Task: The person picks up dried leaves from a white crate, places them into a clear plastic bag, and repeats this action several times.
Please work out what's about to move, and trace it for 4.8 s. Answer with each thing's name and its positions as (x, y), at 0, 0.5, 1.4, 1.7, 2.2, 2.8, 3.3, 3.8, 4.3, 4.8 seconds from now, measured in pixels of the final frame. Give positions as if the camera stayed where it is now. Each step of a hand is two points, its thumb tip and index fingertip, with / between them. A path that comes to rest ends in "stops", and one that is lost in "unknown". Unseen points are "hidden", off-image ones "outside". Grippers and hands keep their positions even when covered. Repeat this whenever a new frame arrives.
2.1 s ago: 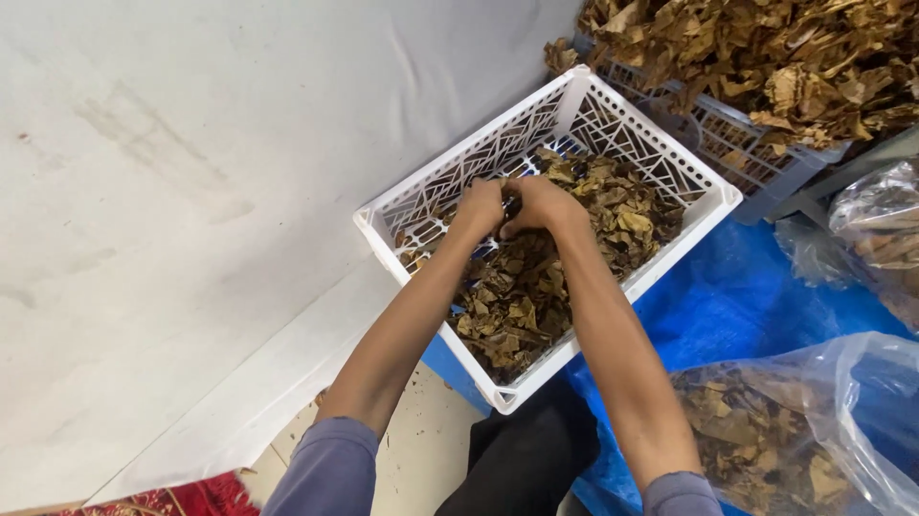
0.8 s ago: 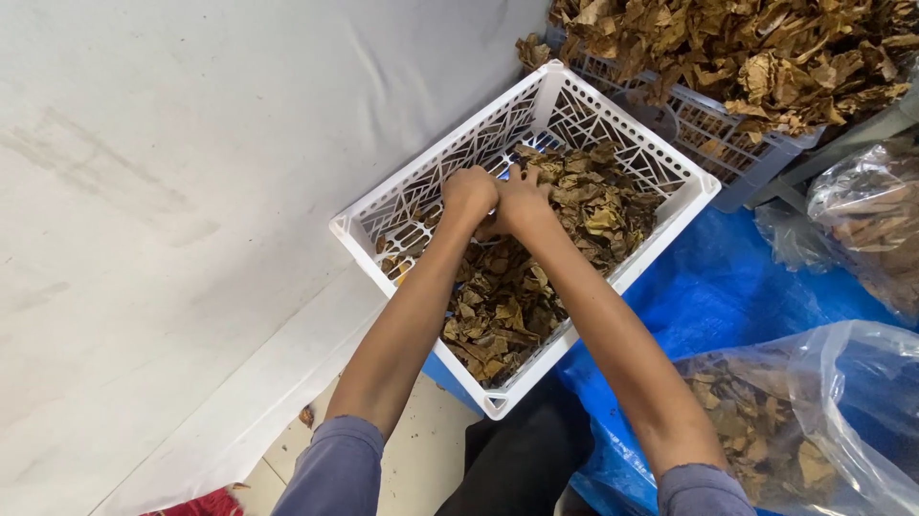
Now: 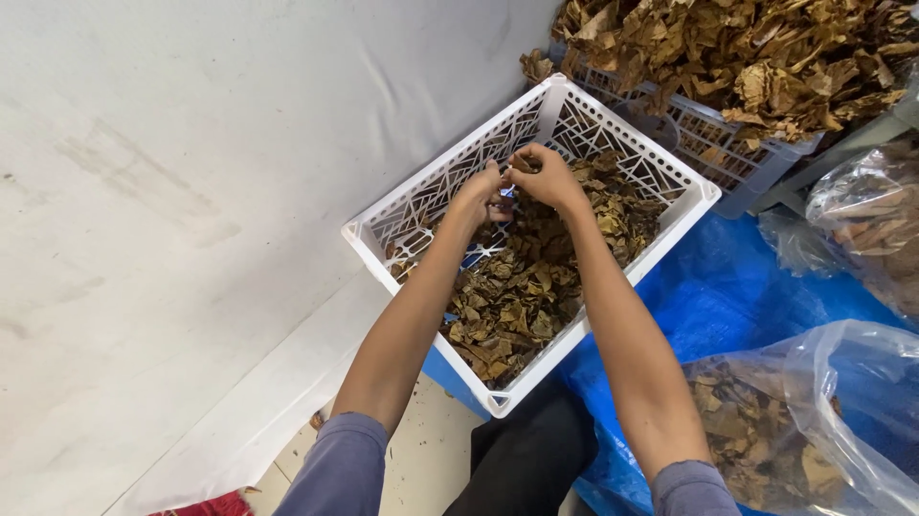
handful of dried brown leaves: (513, 178) (544, 181) outside outside (899, 384) (877, 401) (865, 427) (802, 387) stops
left hand: (488, 161)/(506, 181) (507, 154)/(534, 154) outside outside outside (890, 402)/(887, 376) (866, 424)/(897, 401) (779, 387)/(778, 367) (904, 379)/(897, 376) (566, 274)/(567, 253)
right hand: (511, 167)/(512, 159) (549, 134)/(556, 135) outside outside outside outside/(918, 419) outside (836, 449)/(827, 421) (878, 433)/(856, 418) (796, 371)/(786, 319)

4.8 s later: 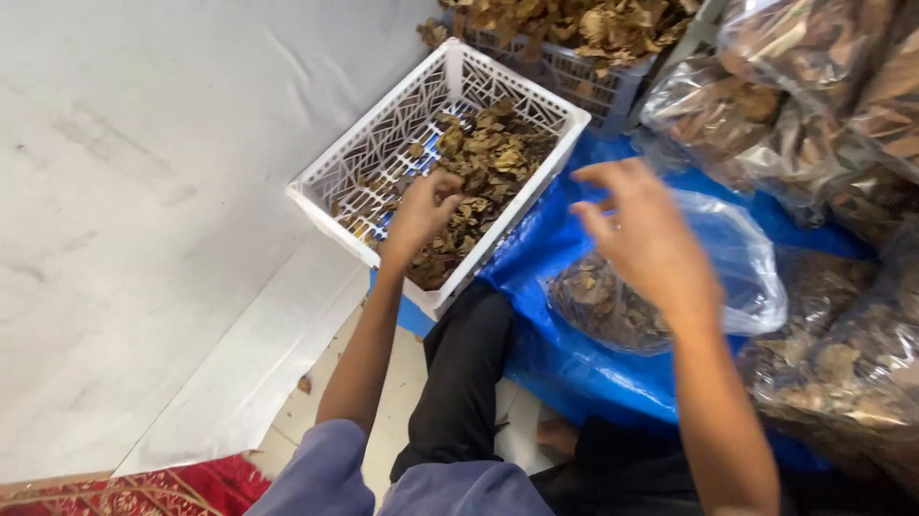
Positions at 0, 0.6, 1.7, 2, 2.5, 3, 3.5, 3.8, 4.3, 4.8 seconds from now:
small dark leaf scrap: hidden hidden hidden hidden (371, 271) (371, 271) (366, 269) (365, 267) (333, 215) hidden
left hand: (457, 195)/(458, 180) (402, 235)/(400, 234) (314, 192)/(332, 178) (318, 191)/(336, 178) (336, 192)/(354, 182) (340, 247)/(329, 239) (382, 272)/(375, 270) (372, 277)/(371, 273) (351, 222)/(349, 195) (388, 238)/(383, 202)
right hand: (584, 208)/(579, 177) (405, 210)/(411, 196) (412, 279)/(381, 259) (404, 259)/(392, 254) (407, 205)/(403, 197) (403, 258)/(390, 217) (406, 233)/(394, 216) (395, 235)/(389, 215) (404, 250)/(392, 206) (401, 225)/(395, 206)

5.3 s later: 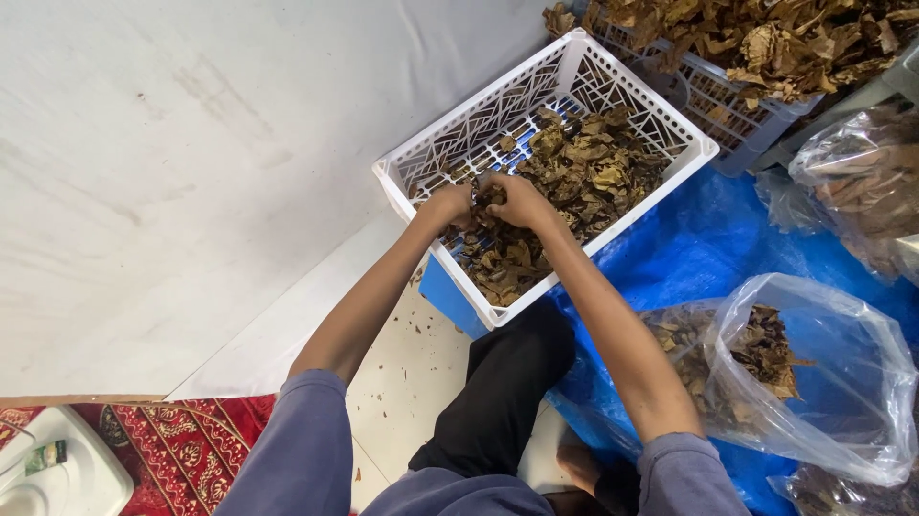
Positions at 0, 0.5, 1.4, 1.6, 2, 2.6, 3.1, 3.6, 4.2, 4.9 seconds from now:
handful of dried brown leaves: (482, 205) (486, 196) (524, 168) (537, 160) (650, 176) (907, 341) (831, 357) (805, 359) (766, 358) (766, 358)
left hand: (464, 235)/(463, 201) (480, 192)/(479, 186) (520, 149)/(529, 157) (531, 135)/(542, 141) (655, 147)/(658, 140) outside outside/(896, 332) (914, 355)/outside (802, 335)/(838, 319) (888, 344)/(918, 358)
right hand: (487, 205)/(483, 189) (494, 171)/(497, 163) (548, 139)/(531, 144) (569, 132)/(548, 155) (711, 152)/(711, 182) outside outside (896, 359)/outside (842, 369)/(881, 317) (902, 402)/outside

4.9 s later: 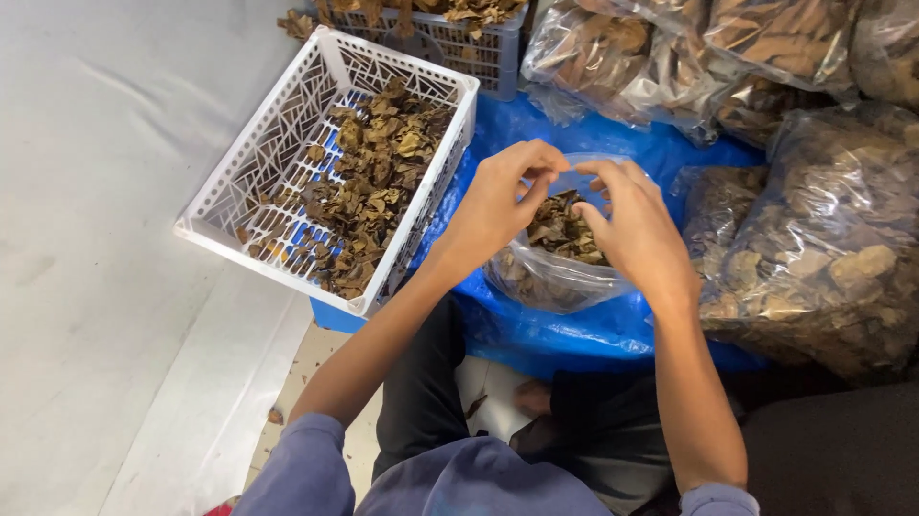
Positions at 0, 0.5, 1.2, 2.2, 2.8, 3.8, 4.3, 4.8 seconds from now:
handful of dried brown leaves: hidden hidden (313, 227) (324, 221) (325, 224) (309, 165) (312, 173) (326, 166)
left hand: (546, 171)/(558, 170) (324, 195)/(326, 176) (300, 219)/(296, 210) (320, 212)/(318, 219) (320, 218)/(319, 224) (280, 154)/(312, 163) (281, 169)/(311, 174) (290, 167)/(318, 171)
right hand: (581, 206)/(581, 167) (419, 216)/(399, 184) (315, 255)/(298, 202) (312, 247)/(309, 203) (341, 233)/(317, 210) (290, 181)/(303, 159) (289, 145)/(294, 150) (340, 141)/(330, 138)

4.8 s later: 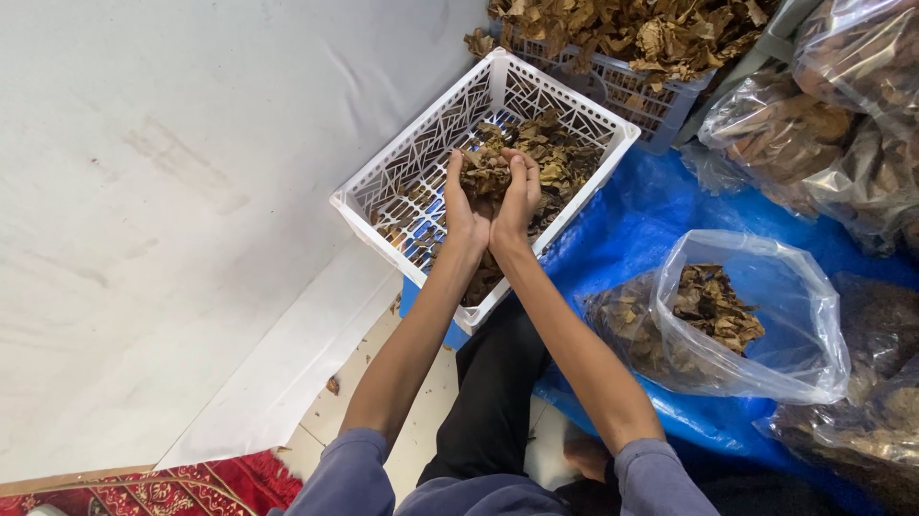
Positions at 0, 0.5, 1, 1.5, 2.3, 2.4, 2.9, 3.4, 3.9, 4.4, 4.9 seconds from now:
handful of dried brown leaves: (485, 175) (485, 180) (482, 182) (490, 177) (723, 235) (725, 269) (696, 284) (697, 272) (685, 278) (684, 295) (684, 295)
left hand: (449, 166)/(466, 174) (458, 166)/(474, 171) (469, 166)/(483, 168) (490, 160)/(504, 159) (781, 224)/(784, 218) (809, 238)/(802, 229) (813, 284)/(795, 266) (744, 266)/(775, 246) (743, 259)/(760, 242) (676, 196)/(715, 183) (439, 202)/(435, 183)
right hand: (517, 157)/(506, 151) (507, 161)/(505, 150) (499, 163)/(498, 141) (507, 163)/(498, 148) (816, 237)/(811, 216) (818, 254)/(803, 238) (776, 281)/(767, 265) (761, 291)/(764, 250) (763, 281)/(770, 247) (784, 270)/(785, 235) (506, 218)/(510, 189)

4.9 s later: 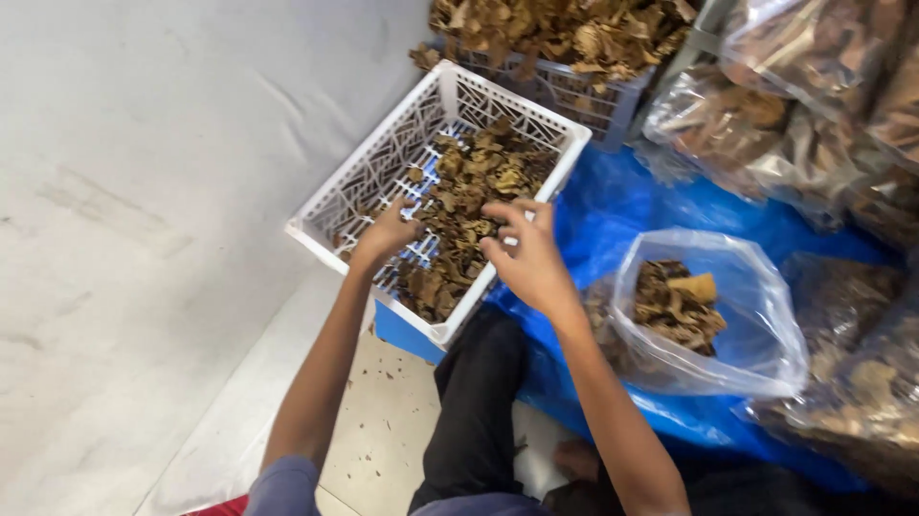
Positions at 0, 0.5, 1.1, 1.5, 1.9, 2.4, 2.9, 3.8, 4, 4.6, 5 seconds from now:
handful of dried brown leaves: hidden hidden hidden (428, 177) (416, 195) (415, 199) (408, 194) (402, 206) (401, 205) (403, 202) (407, 196)
left hand: (419, 225)/(414, 205) (430, 225)/(423, 214) (434, 219)/(424, 210) (421, 212)/(411, 197) (405, 202)/(407, 193) (400, 183)/(400, 189) (387, 171)/(377, 184) (382, 174)/(389, 189) (383, 177)/(390, 190) (391, 183)/(396, 195) (398, 180)/(403, 191)
right hand: (487, 239)/(488, 209) (442, 175)/(443, 144) (447, 186)/(442, 155) (431, 191)/(422, 178) (402, 183)/(393, 162) (420, 235)/(415, 182) (398, 193)/(402, 178) (396, 208)/(400, 181) (394, 212)/(398, 182) (402, 212)/(402, 181) (408, 212)/(406, 194)

